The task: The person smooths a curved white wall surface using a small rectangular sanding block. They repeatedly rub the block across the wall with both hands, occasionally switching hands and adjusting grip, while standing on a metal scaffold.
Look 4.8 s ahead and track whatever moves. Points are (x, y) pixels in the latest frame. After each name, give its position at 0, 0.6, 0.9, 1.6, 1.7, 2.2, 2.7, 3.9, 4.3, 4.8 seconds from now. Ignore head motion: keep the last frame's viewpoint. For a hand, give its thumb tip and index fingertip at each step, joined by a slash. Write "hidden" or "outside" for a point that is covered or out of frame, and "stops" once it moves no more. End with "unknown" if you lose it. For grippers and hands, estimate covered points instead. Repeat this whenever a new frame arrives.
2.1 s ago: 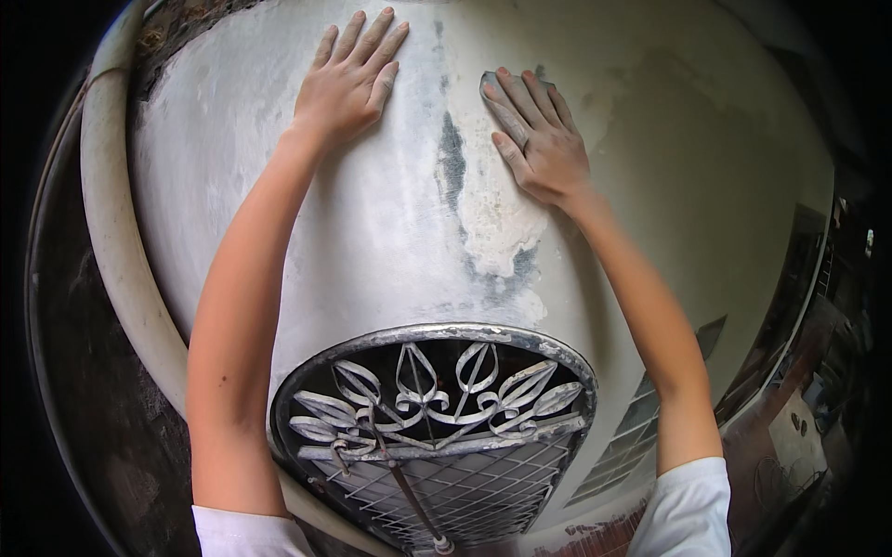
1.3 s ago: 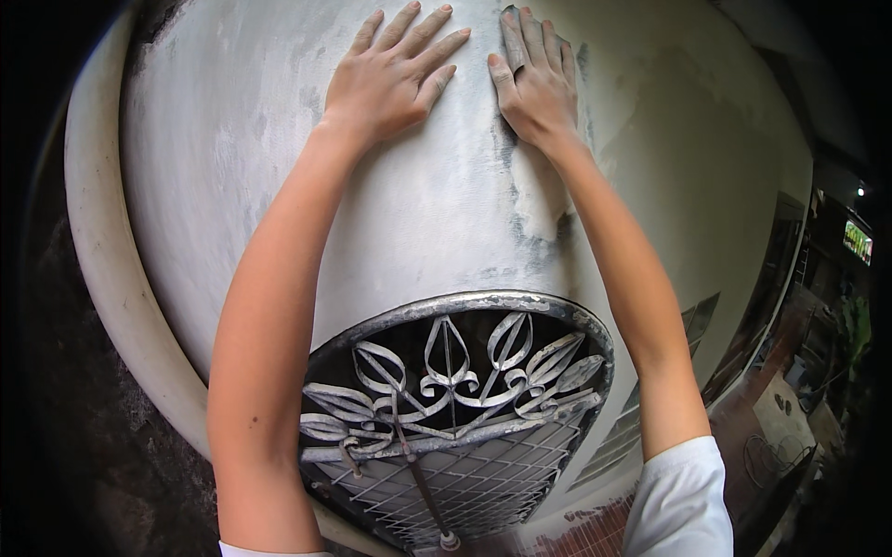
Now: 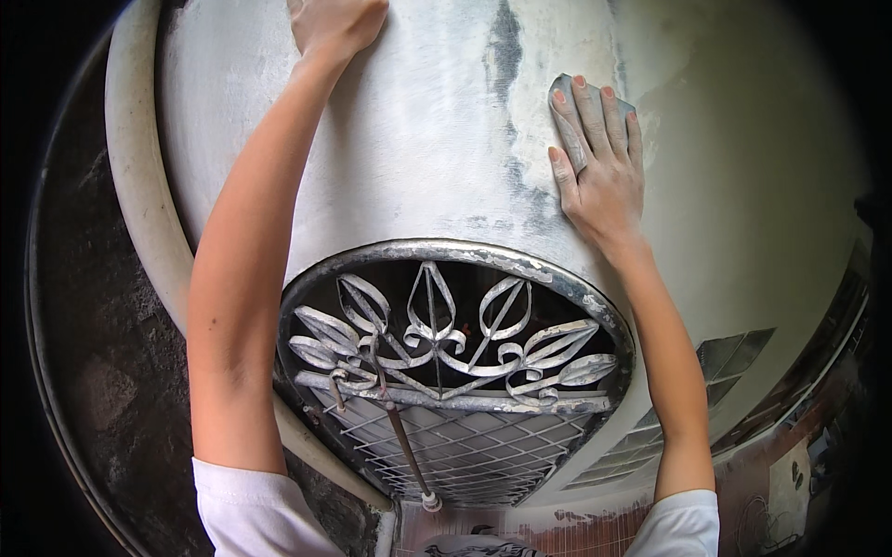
folded gray sandpaper: (588, 117) (578, 300) (600, 309) (584, 280) (592, 266) (554, 131) outside outside outside (555, 64)
left hand: outside (579, 74)/(582, 18) (574, 161)/(603, 112) (507, 108)/(546, 69) (501, 98)/(545, 62) (409, 27)/outside (390, 120)/(355, 67) (507, 203)/(494, 143) (504, 196)/(516, 144) (509, 176)/(521, 158)
right hand: (550, 150)/(552, 98) (563, 327)/(570, 286) (587, 331)/(591, 293) (577, 308)/(584, 274) (579, 286)/(596, 255) (526, 161)/(535, 109) outside outside (516, 29)/outside (542, 107)/(548, 52)

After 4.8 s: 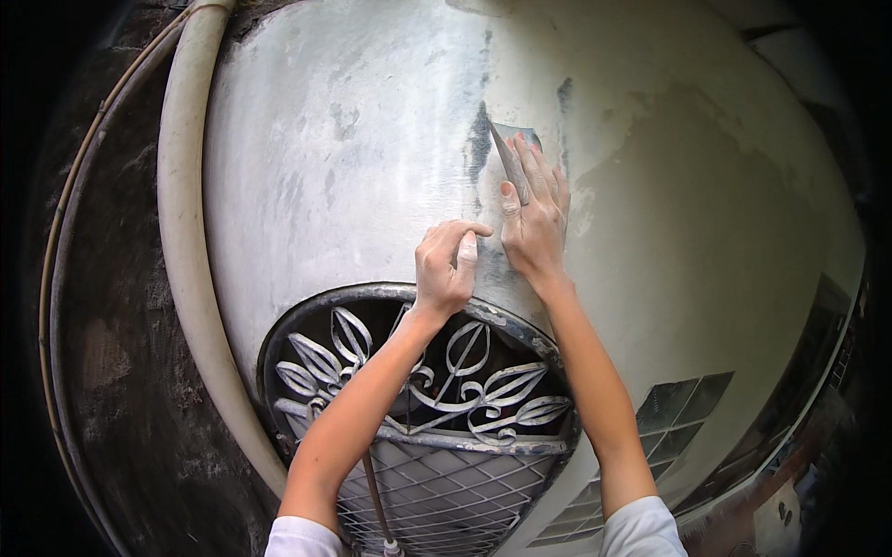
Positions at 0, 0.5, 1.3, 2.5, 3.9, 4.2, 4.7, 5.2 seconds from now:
folded gray sandpaper: (514, 155) (542, 196) (522, 113) (557, 31) (557, 58) (544, 162) (531, 271) (554, 289)
left hand: (474, 238)/(485, 225) (488, 259)/(503, 239) (375, 161)/(388, 120) (376, 222)/(385, 177) (438, 223)/(463, 181) (499, 176)/(500, 130) (526, 197)/(532, 153) (518, 236)/(545, 240)
right hand: (501, 187)/(511, 145) (560, 232)/(511, 198) (504, 139)/(520, 107) (515, 34)/(555, 16) (530, 75)/(547, 41) (521, 195)/(527, 152) (522, 303)/(526, 262) (584, 288)/(559, 288)

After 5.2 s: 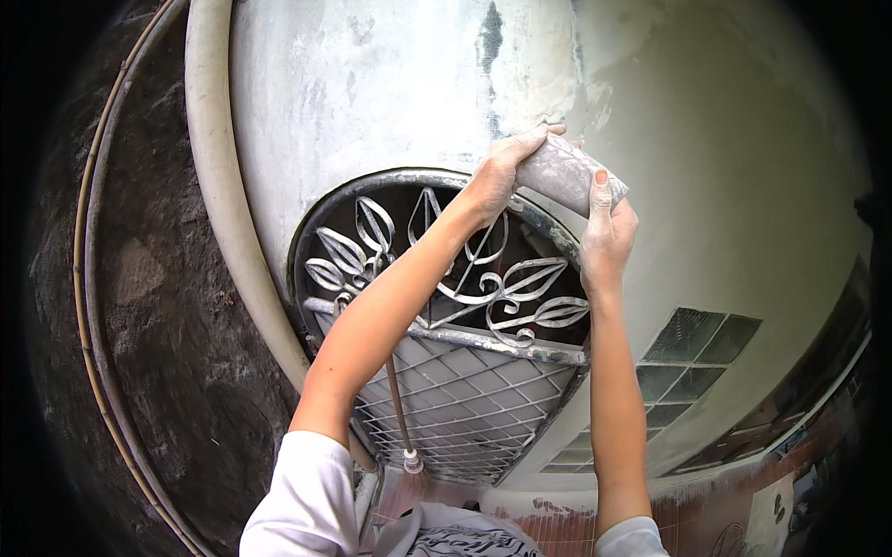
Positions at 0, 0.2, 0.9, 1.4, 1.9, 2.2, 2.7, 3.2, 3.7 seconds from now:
folded gray sandpaper: (569, 175) (549, 194) (560, 111) (556, 89) (575, 77) (551, 102) (568, 73) (526, 133) (494, 143)
left hand: (530, 119)/(563, 131) (548, 163)/(559, 168) (549, 140)/(575, 110) (557, 133)/(576, 95) (575, 120)/(598, 82) (545, 145)/(570, 109) (568, 112)/(590, 80) (503, 160)/(545, 142) (476, 172)/(513, 142)
right hand: (597, 174)/(576, 178) (587, 170)/(562, 175) (569, 207)/(540, 219) (568, 202)/(550, 211) (546, 226)/(541, 226) (579, 219)/(558, 207) (570, 252)/(539, 227) (549, 213)/(535, 185) (502, 303)/(500, 295)

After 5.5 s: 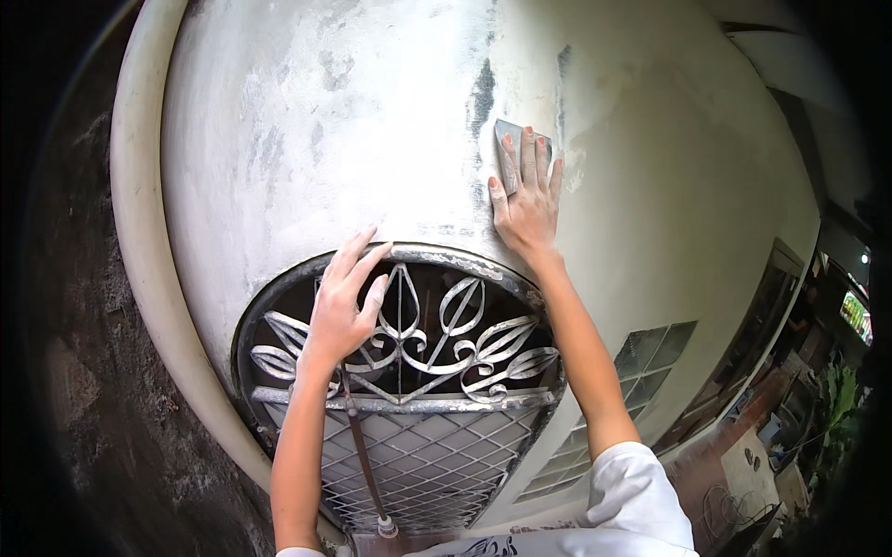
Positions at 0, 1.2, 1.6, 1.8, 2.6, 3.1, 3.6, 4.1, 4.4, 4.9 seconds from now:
folded gray sandpaper: (521, 152) (516, 86) (573, 105) (538, 79) (523, 127) (592, 201) (558, 208) (524, 117) (516, 173) (546, 78)
left hand: (383, 287)/(389, 250) (345, 239)/(359, 204) (320, 264)/(332, 233) (307, 275)/(318, 244) (398, 220)/(418, 182) (491, 232)/(514, 194) (470, 163)/(495, 147) (473, 73)/(485, 41) (431, 47)/(438, 17) (395, 27)/(406, 3)
right hand: (490, 178)/(506, 135) (493, 114)/(508, 75) (546, 119)/(567, 87) (508, 99)/(530, 63) (500, 156)/(511, 114) (570, 210)/(592, 181) (540, 226)/(542, 193) (494, 142)/(506, 102) (493, 195)/(501, 154) (520, 98)/(539, 63)

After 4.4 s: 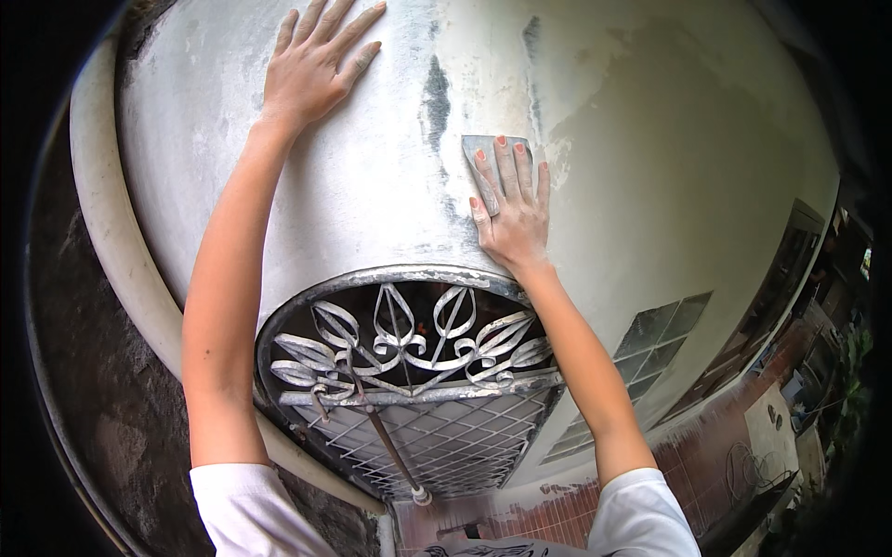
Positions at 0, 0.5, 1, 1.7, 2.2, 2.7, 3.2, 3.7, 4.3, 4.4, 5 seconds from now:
folded gray sandpaper: (495, 168) (515, 58) (523, 60) (537, 95) (522, 132) (473, 170) (494, 204) outside (475, 127) (476, 65) outside
left hand: (372, 49)/(374, 12) (327, 38)/(334, 5) (281, 74)/(283, 41) (250, 85)/(251, 51) (244, 91)/(238, 56) (346, 136)/(327, 92) (338, 216)/(336, 177) (263, 248)/(258, 212) (276, 246)/(266, 208) (284, 234)/(276, 194) (293, 224)/(286, 181)
right hand: (473, 196)/(475, 151) (486, 85)/(503, 39) (489, 81)/(528, 39) (499, 119)/(532, 77) (500, 157)/(506, 111) (461, 206)/(452, 163) (488, 233)/(476, 197) (442, 22)/outside (455, 153)/(459, 103) (450, 97)/(463, 47) outside

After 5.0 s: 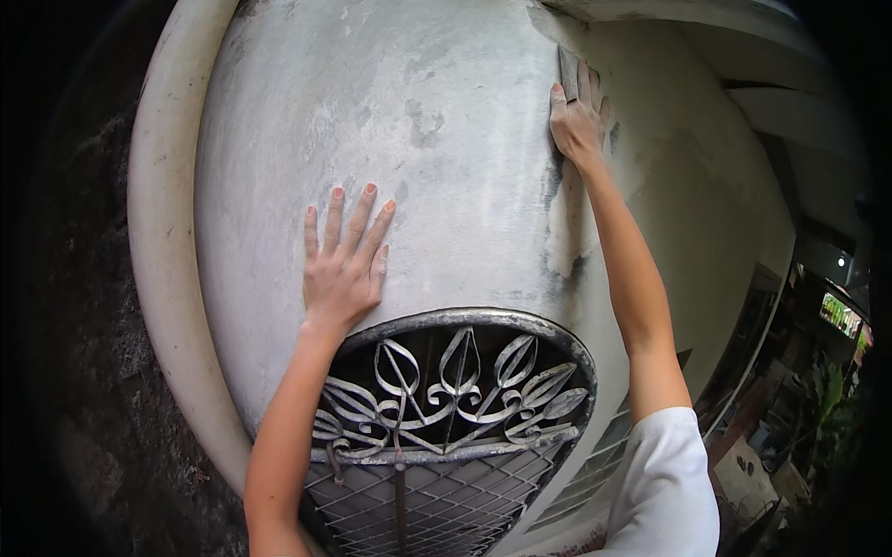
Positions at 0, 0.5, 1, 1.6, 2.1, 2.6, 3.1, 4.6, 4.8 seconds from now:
folded gray sandpaper: (577, 75) (600, 47) (575, 84) (602, 119) (526, 323) (492, 488) (524, 486) (532, 90) (553, 132)
left hand: (377, 250)/(388, 202) (379, 262)/(387, 214) (380, 262)/(386, 213) (359, 310)/(369, 269) (335, 309)/(326, 275) (414, 454)/(413, 432) (533, 482)/(533, 488) (543, 123)/(542, 81) (556, 182)/(563, 140)
right hand: (555, 86)/(569, 75) (583, 49)/(587, 70) (555, 100)/(566, 80) (581, 132)/(588, 130) (524, 348)/(522, 314) (498, 493)/(487, 487) (518, 488)/(512, 484) (494, 502)/(482, 498) (493, 514)/(481, 510)

